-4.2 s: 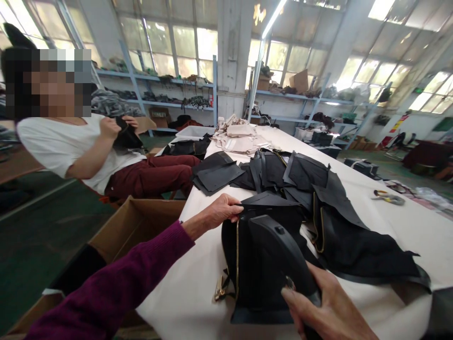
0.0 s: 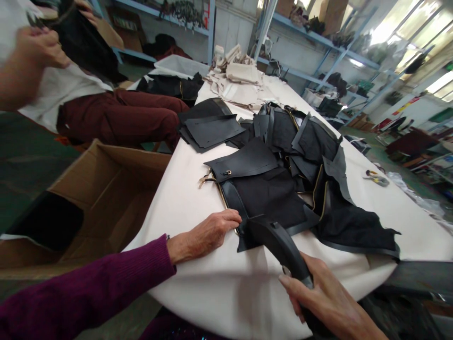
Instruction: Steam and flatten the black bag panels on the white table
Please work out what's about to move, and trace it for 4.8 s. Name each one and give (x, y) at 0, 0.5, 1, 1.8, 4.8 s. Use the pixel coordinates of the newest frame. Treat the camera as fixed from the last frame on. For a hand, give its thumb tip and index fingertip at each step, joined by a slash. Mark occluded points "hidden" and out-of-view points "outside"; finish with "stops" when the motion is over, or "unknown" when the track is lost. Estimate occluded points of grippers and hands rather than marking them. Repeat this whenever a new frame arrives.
black curved handheld heat tool: (282, 246) (278, 233) (274, 219) (273, 194) (298, 222)
black bag panel with gold zipper: (260, 192) (265, 194) (267, 193) (261, 205) (269, 214)
left hand: (230, 225)/(243, 235) (225, 189)/(232, 180) (224, 172)/(226, 178) (226, 173)/(222, 183) (238, 181)/(240, 185)

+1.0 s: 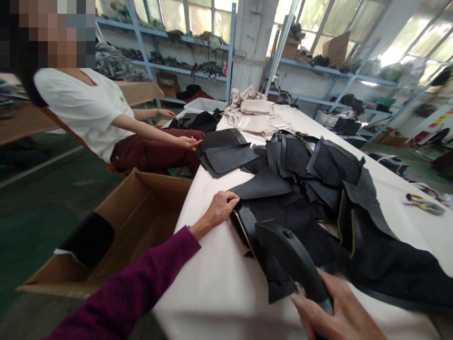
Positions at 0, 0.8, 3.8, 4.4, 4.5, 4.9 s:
black curved handheld heat tool: (292, 255) (287, 225) (317, 262) (304, 255) (303, 252) (308, 260)
black bag panel with gold zipper: (283, 222) (277, 236) (285, 248) (282, 251) (282, 252) (286, 258)
left hand: (239, 199)/(241, 204) (241, 201)/(237, 210) (252, 211)/(254, 214) (251, 211)/(249, 219) (253, 214)/(250, 221) (257, 217)/(255, 225)
right hand: (291, 291)/(300, 305) (279, 249)/(288, 267) (323, 312)/outside (302, 293)/(310, 304) (303, 290)/(313, 304) (311, 304)/(318, 315)

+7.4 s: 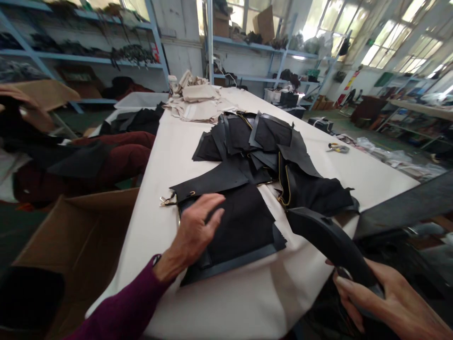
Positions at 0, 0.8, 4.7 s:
black curved handheld heat tool: (331, 241) (317, 243) hidden
black bag panel with gold zipper: (230, 215) (221, 212) hidden
left hand: (219, 211)/(226, 200) (243, 249)/(250, 252) unknown
right hand: (334, 275)/(352, 306) (317, 273)/(331, 298) unknown

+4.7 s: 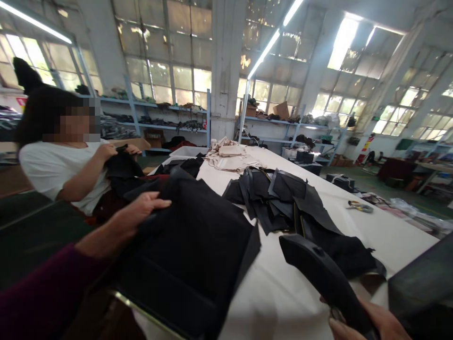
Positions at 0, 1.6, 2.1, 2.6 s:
black bag panel with gold zipper: (336, 241) (319, 240) (294, 234) (297, 236)

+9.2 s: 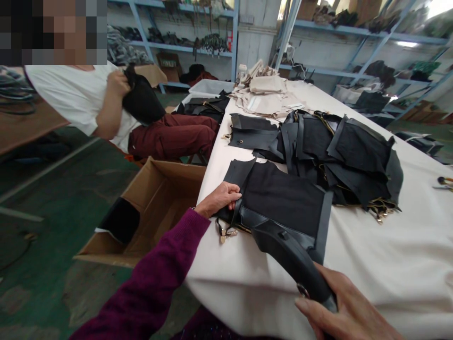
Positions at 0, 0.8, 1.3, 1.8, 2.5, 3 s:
black curved handheld heat tool: (289, 253) (270, 235) (298, 226) (264, 228) (258, 229) (252, 225)
black bag panel with gold zipper: (276, 200) (272, 198) (266, 197) (264, 196) (254, 196) (255, 196)
left hand: (244, 197)/(235, 200) (242, 198)/(233, 201) (242, 221)/(244, 215) (241, 250)/(245, 229) (240, 248)/(243, 237) (237, 252)/(242, 240)
right hand: (295, 290)/(293, 277) (273, 265)/(279, 267) (294, 256)/(311, 275) (262, 258)/(273, 261) (257, 266)/(266, 265) (251, 248)/(260, 249)

